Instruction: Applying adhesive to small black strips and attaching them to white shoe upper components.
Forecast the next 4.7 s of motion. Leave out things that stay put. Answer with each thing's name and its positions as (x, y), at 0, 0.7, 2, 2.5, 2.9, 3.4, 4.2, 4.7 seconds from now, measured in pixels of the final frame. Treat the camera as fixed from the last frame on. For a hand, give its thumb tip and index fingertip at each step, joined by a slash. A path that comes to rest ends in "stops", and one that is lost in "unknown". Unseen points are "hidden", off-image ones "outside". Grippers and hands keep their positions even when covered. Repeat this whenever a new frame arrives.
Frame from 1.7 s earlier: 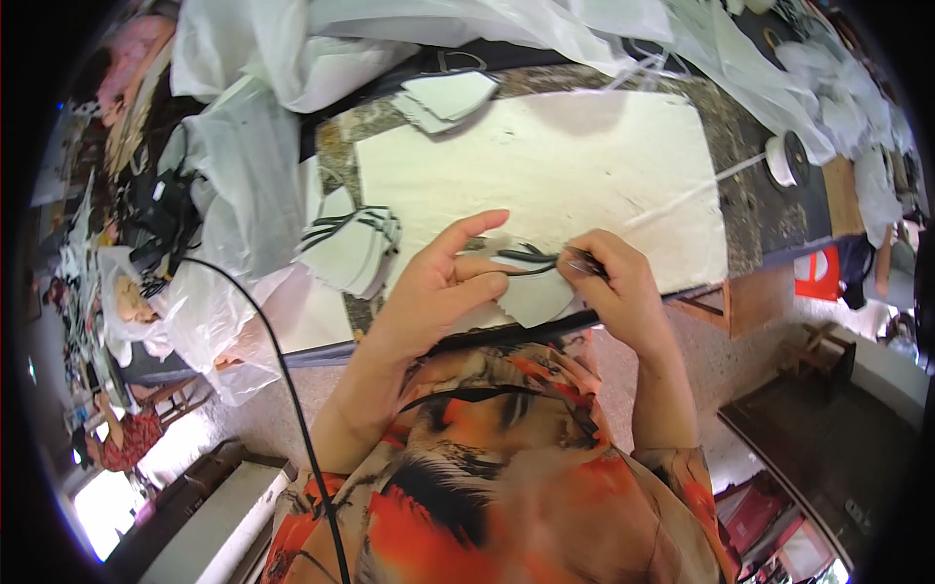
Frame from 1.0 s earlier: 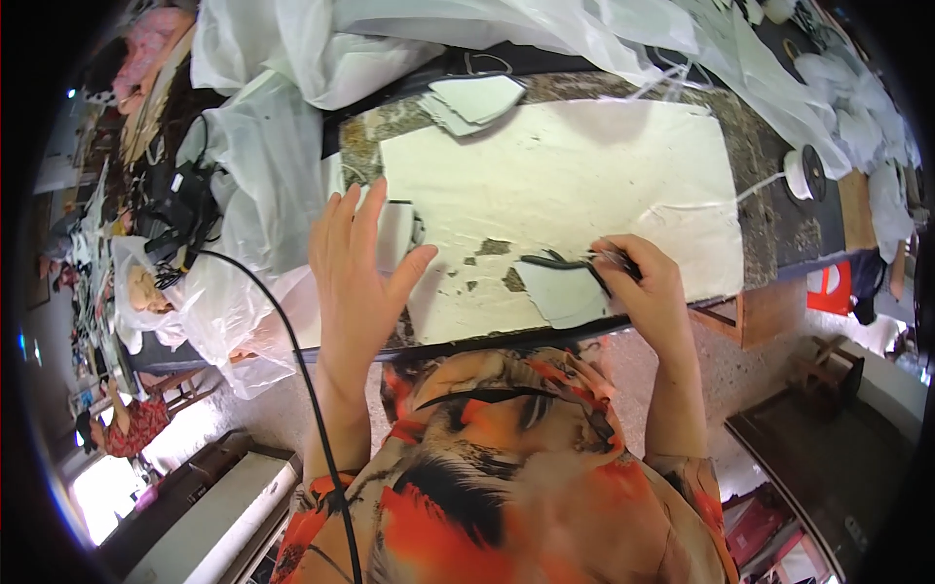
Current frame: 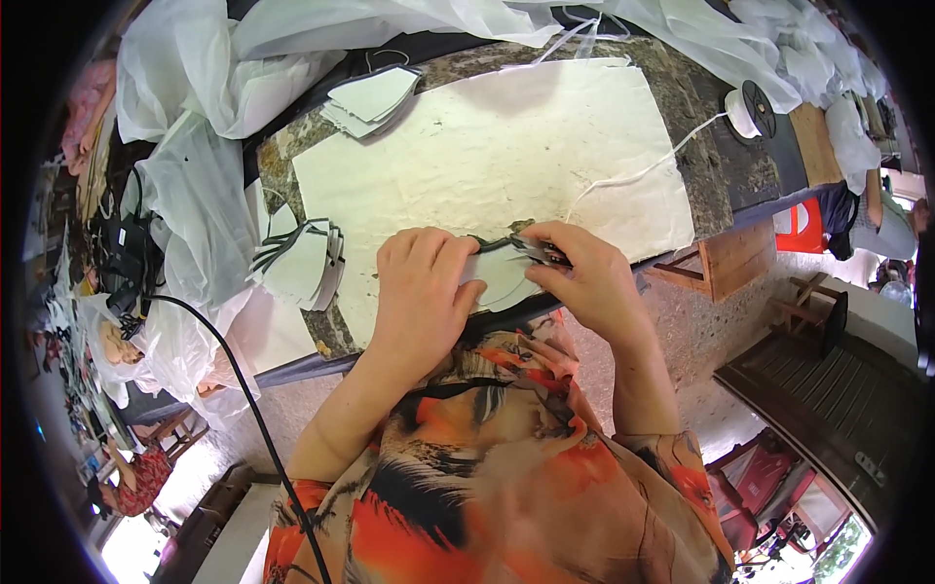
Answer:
black-handled thread snips: (544, 254) (529, 257) (547, 311) (572, 231) (535, 266) (529, 282) (474, 261) (476, 261)
white shoe upper piece with black trim: (498, 273) (493, 283) (505, 260) (499, 269) (494, 281) (480, 270) (462, 277) (462, 287)
thin white adhesive tape from a spool: (649, 168) (645, 174) (642, 186) (660, 181) (633, 169) (638, 177) (624, 183) (623, 180)
left hand: (475, 287)/(475, 249) (499, 299)/(486, 247) (495, 231)/(486, 228) (421, 233)/(423, 218) (495, 285)/(492, 243) (476, 322)/(477, 298) (468, 328)/(478, 293) (467, 323)/(476, 288)
right hand: (535, 270)/(535, 237) (518, 269)/(522, 255) (547, 302)/(536, 296) (547, 237)/(552, 216) (520, 274)/(513, 256) (496, 297)/(499, 288) (475, 265)/(479, 253) (476, 265)/(480, 252)

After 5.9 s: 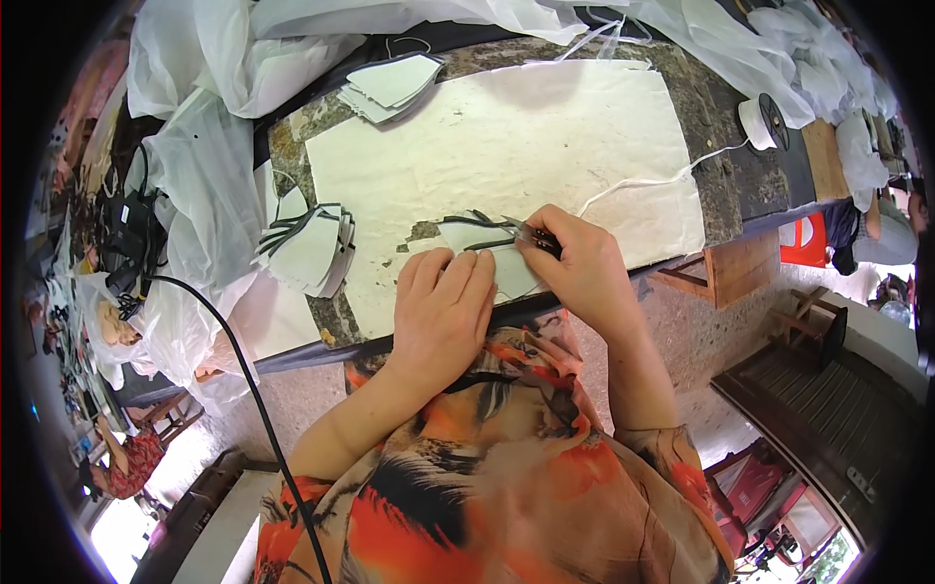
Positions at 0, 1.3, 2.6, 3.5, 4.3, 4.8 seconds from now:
black-handled thread snips: (536, 237) (552, 222) (570, 257) (550, 249) stops
white shoe upper piece with black trim: (507, 270) (520, 266) (511, 258) (482, 292) (492, 291) (506, 294)
thin white adhesive tape from a spool: (662, 181) (675, 177) (672, 169) (675, 159) (667, 163) (667, 164)
left hand: (490, 290)/(494, 254) (493, 293)/(526, 244) (502, 289)/(495, 236) (478, 267)/(484, 262) (490, 263)/(502, 257) (508, 265)/(519, 259)
right hand: (525, 245)/(535, 233) (540, 229)/(556, 222) (546, 271)/(549, 263) (578, 253)/(546, 236) (536, 263)/(540, 246) (536, 260)/(537, 241)

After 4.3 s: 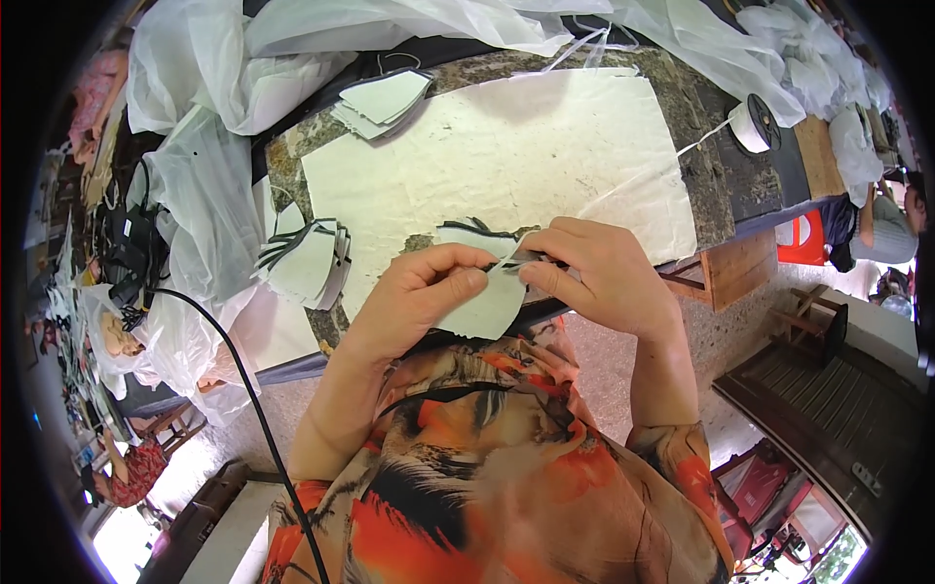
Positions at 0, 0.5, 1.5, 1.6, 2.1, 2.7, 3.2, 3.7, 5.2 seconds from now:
black-handled thread snips: (535, 258) (540, 263) (548, 270) (549, 258) (535, 252) (529, 254) (517, 312) (530, 284) (471, 271)
white shoe upper piece with black trim: (484, 301) (498, 304) (386, 313) (319, 273) (303, 266) stops
white shoe upper piece with black trim: (479, 241) (479, 241) (479, 241) (479, 241) (479, 241) (493, 271) (479, 273) (468, 292) (447, 301)
thin white adhesive tape from a spool: (653, 169) (653, 170) (647, 196) (648, 194) (664, 215) (662, 214) (641, 195) (645, 189) (626, 182)
left hand: (481, 274)/(494, 268) (499, 276)/(511, 269) (396, 302)/(402, 283) (328, 277)/(329, 250) (455, 263)/(445, 215) (476, 271)/(459, 260) (465, 256)/(473, 250) (473, 279)/(468, 275) (410, 287)/(417, 275)
right hand: (525, 273)/(530, 255) (526, 269)/(527, 251) (528, 290)/(517, 278) (535, 276)/(524, 261) (523, 266)/(520, 232) (516, 275)/(516, 246) (513, 305)/(500, 300) (500, 293)/(496, 271) (472, 283)/(472, 267)

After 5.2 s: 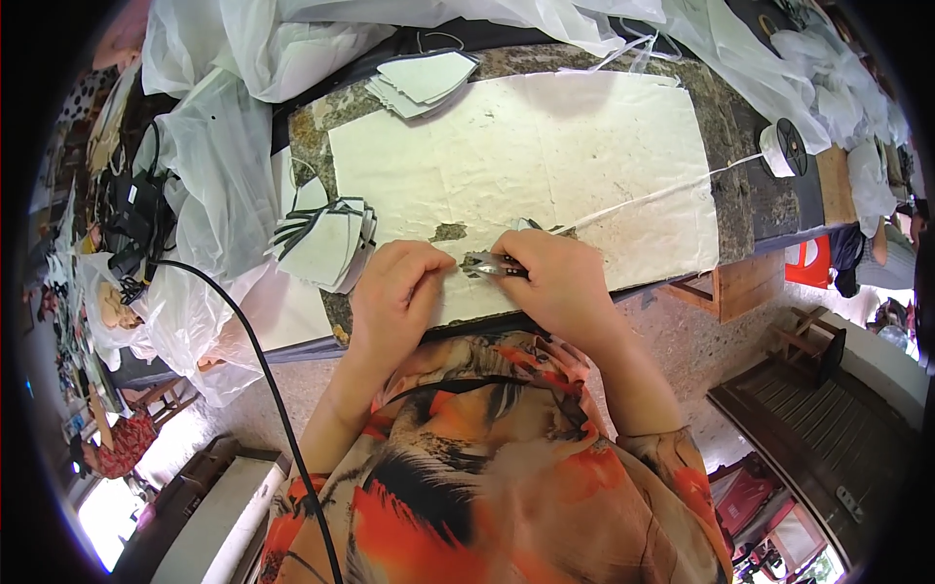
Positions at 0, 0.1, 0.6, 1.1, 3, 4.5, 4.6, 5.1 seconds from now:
black-handled thread snips: (498, 264) (496, 266) (491, 265) (530, 240) hidden (572, 238) (565, 244) (553, 247)
white shoe upper piece with black trim: (476, 293) (472, 293) (480, 297) (505, 278) (526, 277) stops
thin white adhesive tape from a spool: (662, 191) (661, 191) (660, 191) (674, 188) hidden (691, 189) stops
left hand: (434, 275)/(443, 263) (439, 282)/(450, 268) (460, 293)/(473, 275) (482, 287)/(485, 273) (479, 285)/(507, 258) (513, 281)/(490, 252) (513, 284)/(491, 254) (503, 262)/(496, 235)
right hand: (499, 276)/(500, 259) (499, 275)/(501, 259) (493, 268)/(505, 258) (525, 247)/(539, 240) unknown

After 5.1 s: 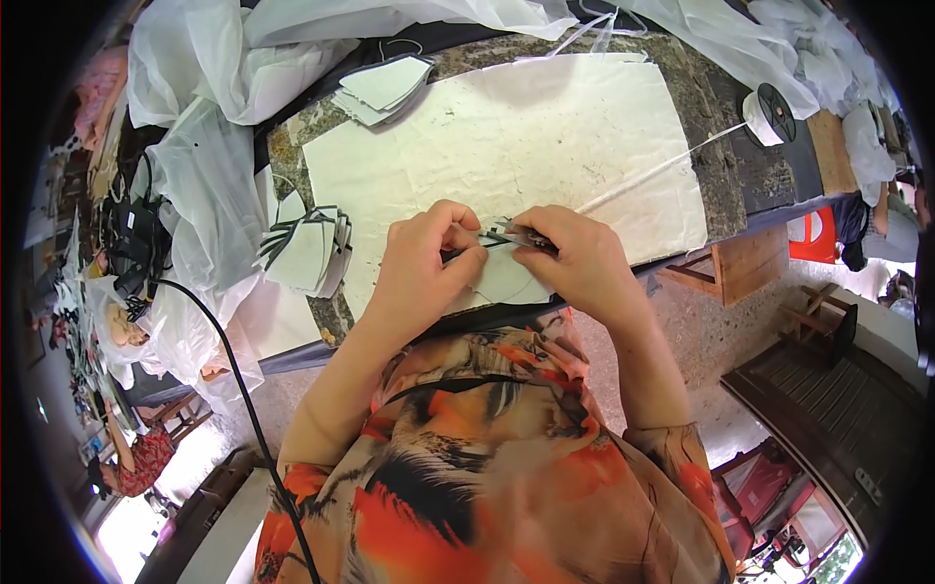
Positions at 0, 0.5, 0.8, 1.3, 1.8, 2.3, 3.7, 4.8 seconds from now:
black-handled thread snips: (529, 238) (544, 233) (552, 227) (552, 229) (527, 237) hidden (499, 311) (516, 282)
white shoe upper piece with black trim: (500, 273) (506, 275) (501, 274) (489, 276) (481, 262) (498, 273) (301, 261) (301, 261)
white shoe upper piece with black trim: hidden hidden hidden (530, 280) (530, 280) (530, 280) (488, 253) (495, 251)
thin white adhesive tape from a spool: (662, 166) (671, 172) (673, 171) (670, 162) (670, 154) (670, 153) (638, 182) (665, 224)
left hand: (478, 257)/(470, 231) (498, 263)/(490, 234) (493, 263)/(496, 245) (487, 256)/(495, 250) (472, 245)/(483, 231) (495, 255)/(503, 236) (471, 252)/(480, 231) (515, 329)/(504, 278)
right hand: (522, 255)/(522, 227) (529, 247)/(530, 224) (530, 245)/(536, 227) (528, 252)/(521, 230) (540, 240)/(528, 220) (523, 246)/(528, 231) (503, 311)/(486, 296) (486, 300)/(488, 281)

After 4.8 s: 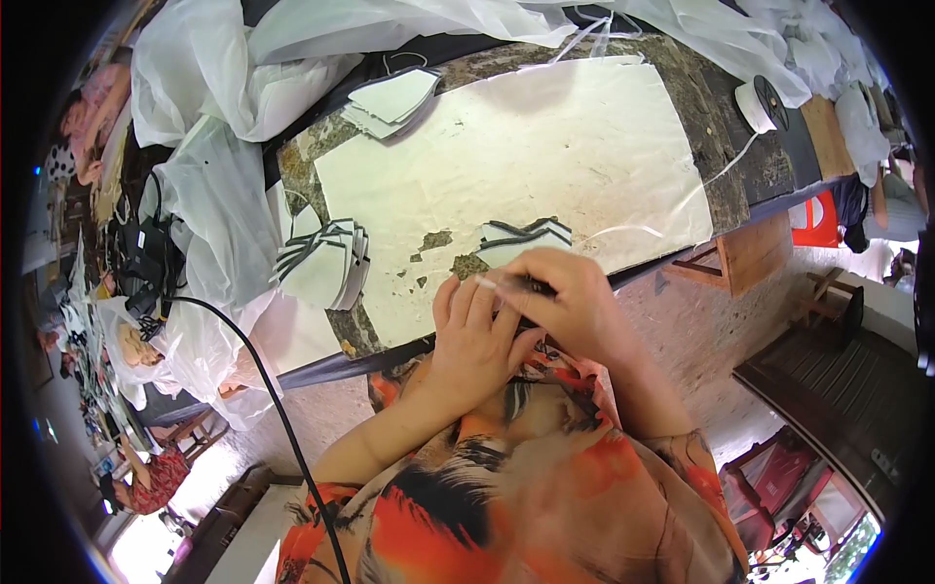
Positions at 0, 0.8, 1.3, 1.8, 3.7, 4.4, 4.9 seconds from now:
black-handled thread snips: (532, 285) (495, 246) (522, 238) (525, 227) (568, 217) (578, 229) (563, 225)
white shoe upper piece with black trim: (510, 255) (489, 288) (496, 274) (512, 273) (539, 262) stops
thin white adhesive tape from a spool: (672, 219) (670, 205) (681, 191) (681, 191) (695, 178) stops
left hand: (532, 331)/(519, 281) (510, 323)/(512, 291) (513, 318)/(510, 285) (520, 317)/(501, 255) (527, 296)/(533, 246) (533, 291)/(515, 238) (532, 289)/(517, 229)
right hand: (504, 304)/(505, 285) (498, 256)/(511, 245) (511, 244)/(525, 242) (522, 235)/(537, 236) (559, 226)/(578, 225) (562, 248)/(561, 225) (559, 239)/(567, 229)

